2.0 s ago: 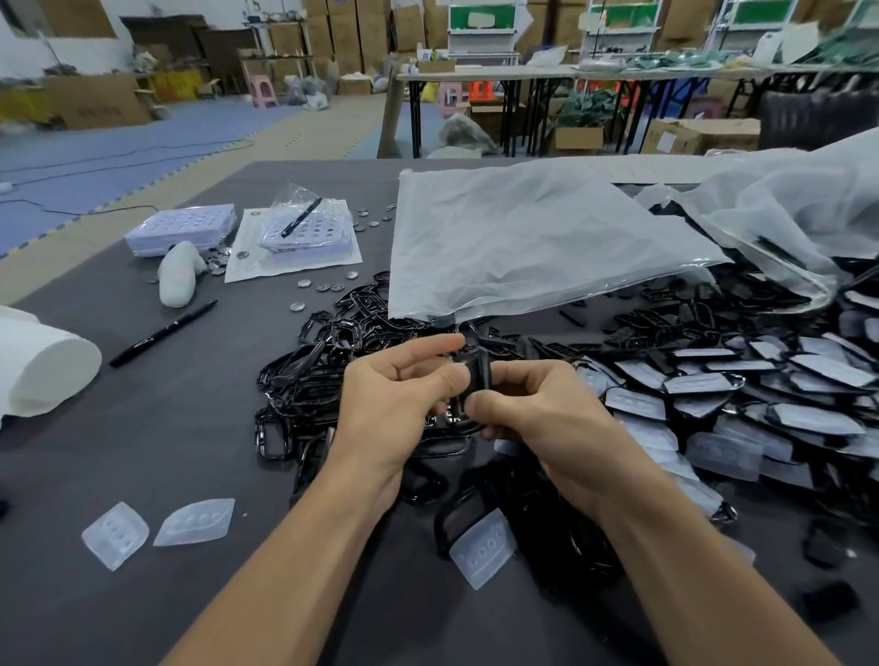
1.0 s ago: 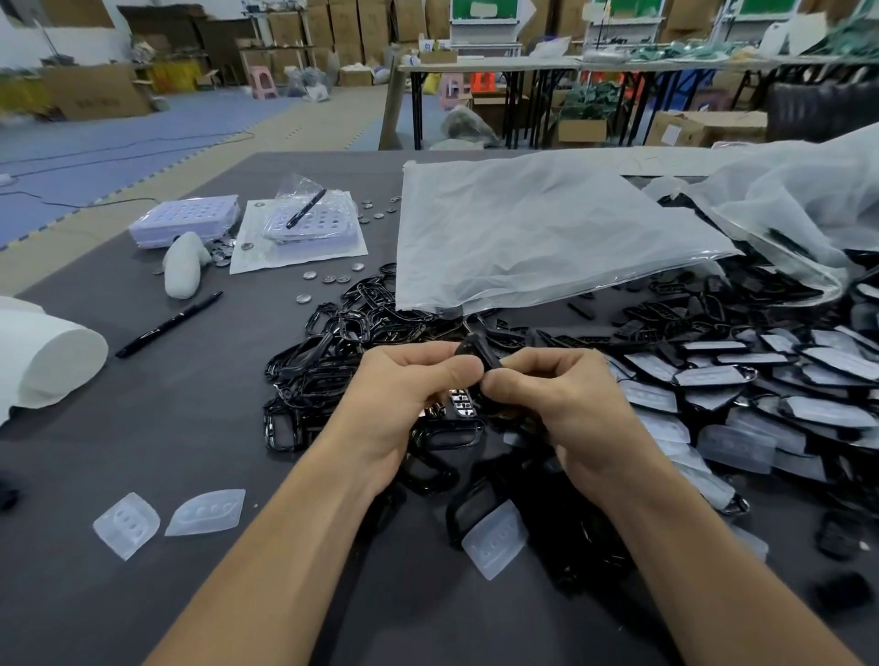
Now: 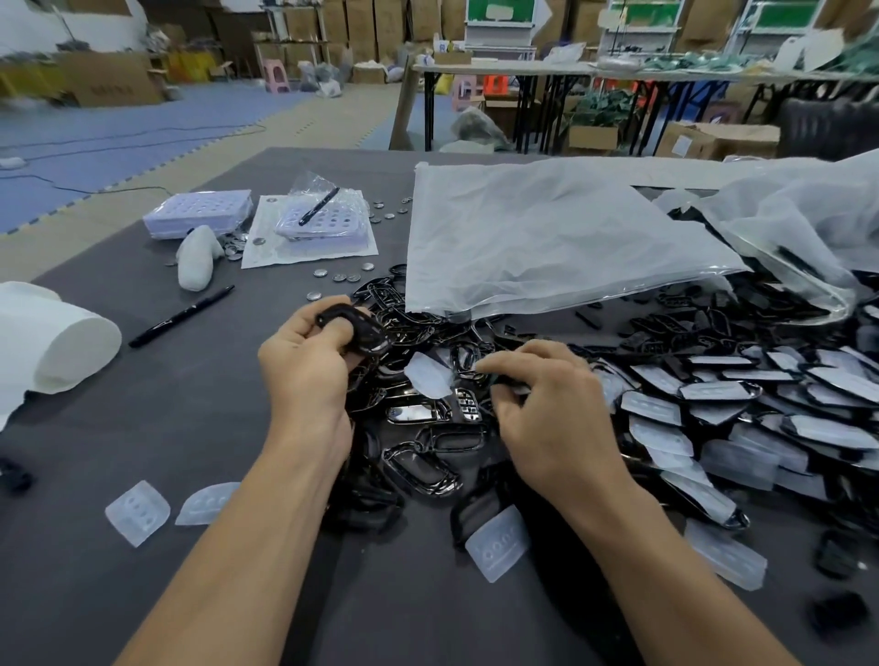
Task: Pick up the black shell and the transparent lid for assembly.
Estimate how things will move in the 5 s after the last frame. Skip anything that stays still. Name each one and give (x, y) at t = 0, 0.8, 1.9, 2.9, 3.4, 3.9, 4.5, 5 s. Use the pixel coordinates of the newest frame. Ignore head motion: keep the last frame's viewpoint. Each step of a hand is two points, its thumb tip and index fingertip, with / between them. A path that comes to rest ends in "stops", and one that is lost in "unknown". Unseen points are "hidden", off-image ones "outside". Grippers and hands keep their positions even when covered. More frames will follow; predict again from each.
black key fob shell: (353, 328) (394, 344) (442, 373) (481, 386) (481, 387) (477, 381) (471, 376) (471, 369)
transparent lid: (429, 375) (458, 348) (483, 354) (476, 371) (477, 382) (473, 374) stops
left hand: (351, 331)/(354, 305) (387, 339)/(399, 313) (442, 371)/(465, 345) (479, 366)/(492, 349) (457, 367)/(490, 353) (470, 384)/(490, 350) (461, 363)/(474, 348) (450, 356)/(459, 350)
right hand: (497, 385)/(473, 362) (475, 349)/(463, 338) (484, 363)/(491, 326) (471, 354)/(475, 359) (478, 357)/(480, 364) (474, 354)/(491, 356) (480, 374)/(477, 359) (484, 363)/(473, 347)

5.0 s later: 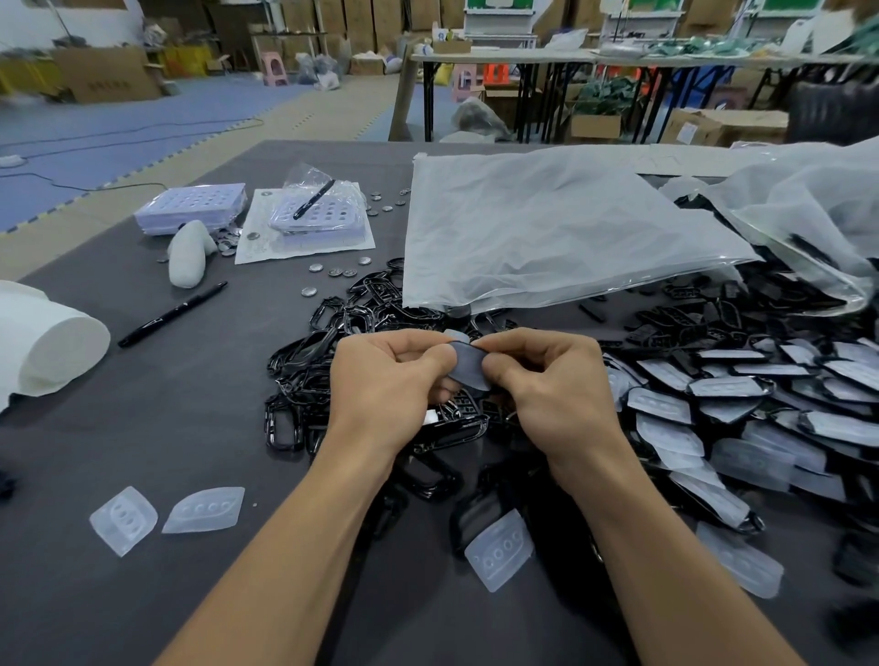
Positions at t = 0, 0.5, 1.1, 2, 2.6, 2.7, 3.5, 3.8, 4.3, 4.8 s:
black key fob shell: (470, 367) (476, 361) (473, 371) (485, 357) (508, 365) (527, 387) hidden hidden hidden hidden
transparent lid: (468, 365) (475, 361) (473, 371) (479, 357) (502, 363) (523, 386) hidden hidden hidden hidden
left hand: (447, 353)/(457, 347) (458, 353)/(477, 333) (463, 350)/(472, 342) (456, 377)/(475, 388) (471, 382)/(495, 401) (491, 395)/(513, 416) (467, 395)/(485, 393) (445, 383)/(453, 388) (470, 388)/(491, 375) (510, 370)/(520, 369)
right hand: (483, 361)/(471, 344) (497, 356)/(481, 336) (488, 355)/(471, 355) (492, 367)/(480, 340) (498, 382)/(479, 335) (518, 414)/(496, 356) (584, 344)/(560, 336) (524, 353)/(511, 338) (528, 375)/(514, 351) (533, 341)/(525, 349)

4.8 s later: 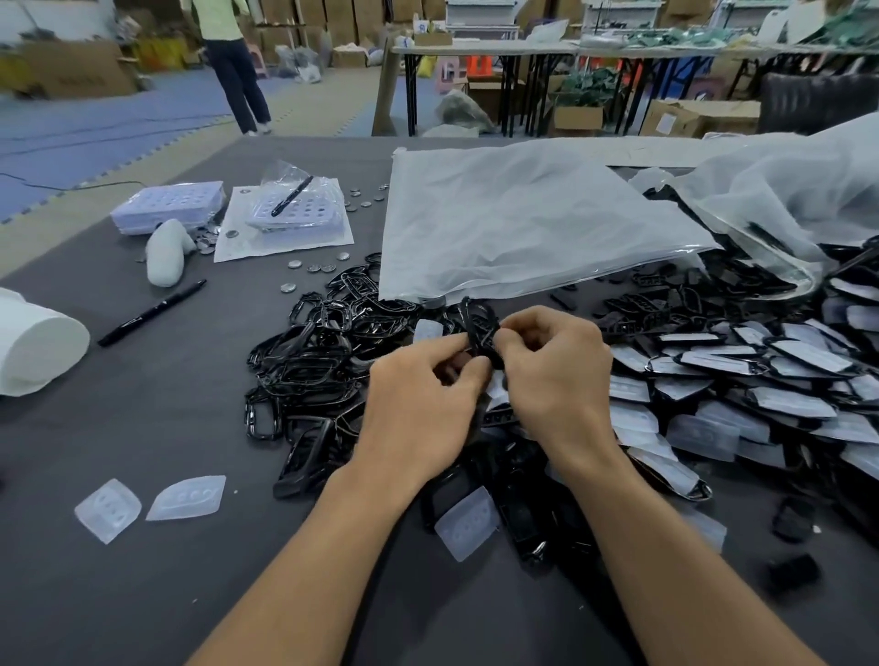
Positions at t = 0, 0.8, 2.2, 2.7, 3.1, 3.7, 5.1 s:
black key fob shell frame: (477, 334) (344, 302) (374, 309) (424, 333) (431, 347) (448, 349) (457, 330)
small black shell insert: hidden hidden (440, 340) (470, 331) (467, 339) (468, 354) (466, 333)
left hand: (479, 356)/(489, 355) (324, 280)/(335, 279) (371, 298)/(371, 281) (422, 348)/(425, 303) (434, 358)/(440, 321) (436, 342)/(451, 322) (441, 336)/(451, 326)
right hand: (501, 328)/(493, 336) (420, 341)/(408, 339) (446, 350)/(429, 335) (468, 348)/(471, 327) (479, 326)/(458, 361) (473, 339)/(469, 329) (462, 344)/(461, 342)

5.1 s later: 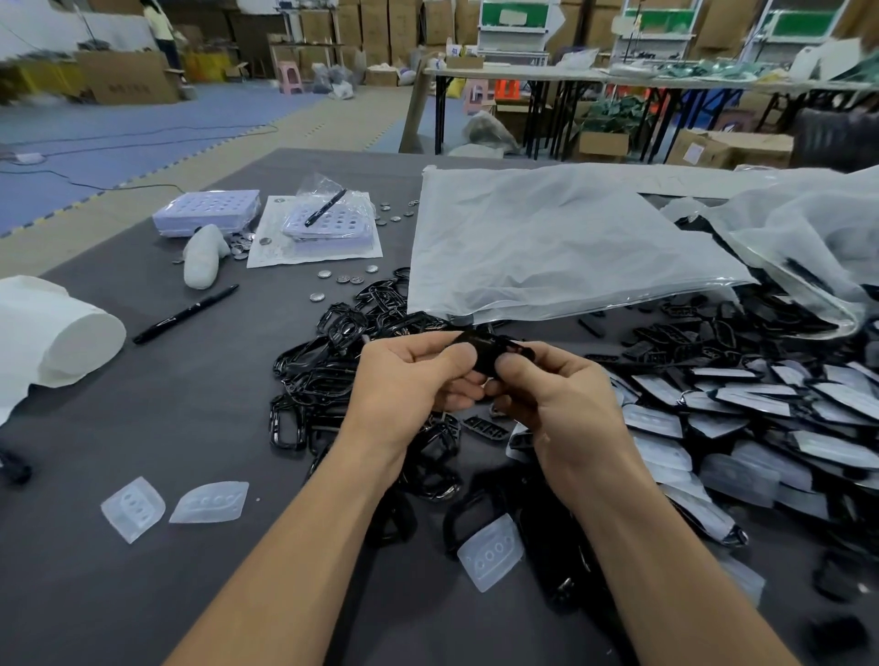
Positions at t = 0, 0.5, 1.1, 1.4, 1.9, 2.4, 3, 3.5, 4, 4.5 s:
black key fob shell frame: (486, 352) (482, 367) (477, 363) (477, 358) (481, 357) (480, 360) (480, 360) (486, 359) (479, 348) (481, 369)
left hand: (468, 356)/(479, 347) (456, 360)/(460, 339) (463, 380)/(468, 329) (459, 373)/(463, 321) (468, 375)/(468, 329) (473, 383)/(477, 337) (484, 374)/(484, 335) (491, 382)/(491, 325) (457, 350)/(467, 329) (465, 351)/(477, 321)
right hand: (489, 365)/(491, 364) (485, 392)/(473, 358) (518, 345)/(520, 348) (482, 362)/(498, 365) (493, 378)/(493, 343) (497, 366)/(496, 347) (498, 366)/(502, 349) (511, 360)/(506, 348) (527, 344)/(496, 351) (488, 371)/(471, 365)

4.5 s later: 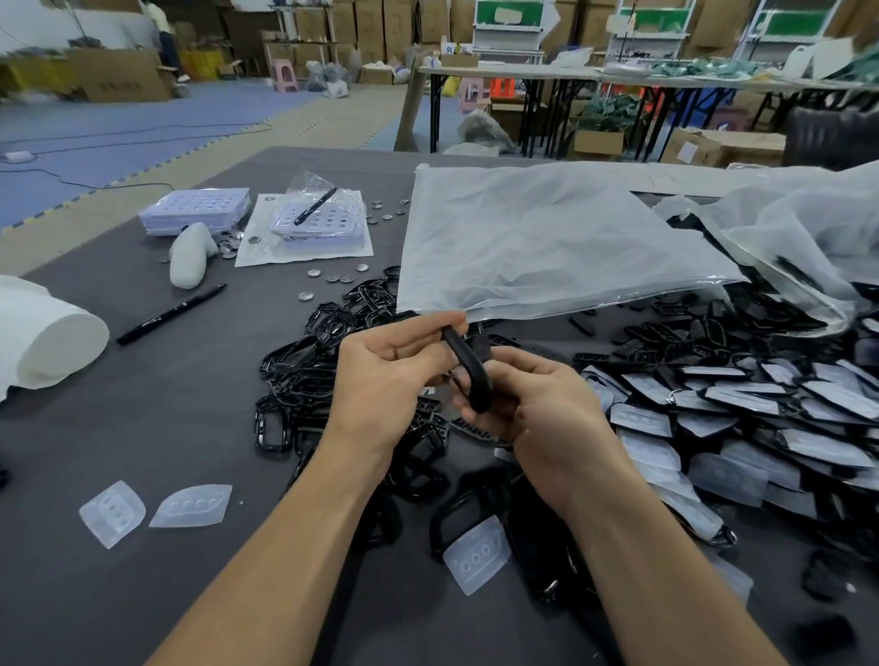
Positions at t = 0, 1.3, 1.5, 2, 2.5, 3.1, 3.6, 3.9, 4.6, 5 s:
black key fob shell frame: (468, 368) (470, 387) (471, 383) (472, 373) (475, 361) (467, 350) (466, 347) (467, 351) (480, 362) (379, 348)
small black shell insert: (477, 357) (474, 389) (475, 385) (475, 377) (478, 364) (471, 355) (467, 350) (468, 354) (480, 362) (381, 349)
left hand: (452, 350)/(463, 320) (467, 370)/(466, 340) (471, 371)/(466, 337) (468, 364)/(476, 338) (473, 376)/(474, 339) (459, 358)/(466, 336) (456, 367)/(463, 337) (456, 366)/(459, 334) (476, 340)/(477, 361) (380, 356)/(394, 336)
right hand: (476, 370)/(458, 364) (473, 390)/(450, 378) (479, 390)/(449, 377) (486, 368)/(477, 339) (491, 360)/(491, 344) (476, 375)/(469, 380) (477, 371)/(475, 378) (478, 376)/(469, 372) (470, 382)/(482, 385) (498, 361)/(481, 347)

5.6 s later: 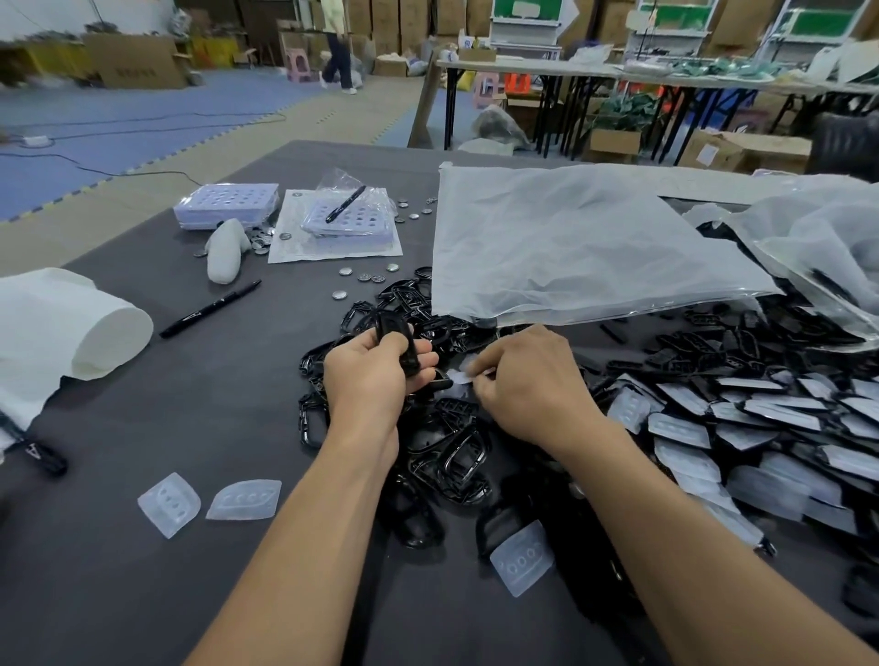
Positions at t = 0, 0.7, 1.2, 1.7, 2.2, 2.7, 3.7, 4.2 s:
black key fob shell frame: (396, 343) (420, 337) (477, 370) (504, 382) (511, 386) (510, 380) stops
small black shell insert: (397, 345) (420, 337) hidden hidden hidden hidden hidden hidden
transparent lid: (461, 376) (473, 365) (502, 393) (514, 382) (516, 385) (514, 377) stops
left hand: (398, 344)/(413, 339) (433, 339)/(438, 322) (500, 383)/(503, 367) (511, 386)/(525, 371) (502, 390)/(533, 376) (508, 385)/(534, 371) (495, 389)/(517, 366) (496, 374)/(514, 371)
right hand: (470, 370)/(460, 368) (483, 374)/(467, 379) (504, 379)/(495, 377) (512, 369)/(517, 371) (513, 364)/(521, 377) (515, 355)/(530, 373) (514, 369)/(518, 378) (518, 368)/(517, 378)

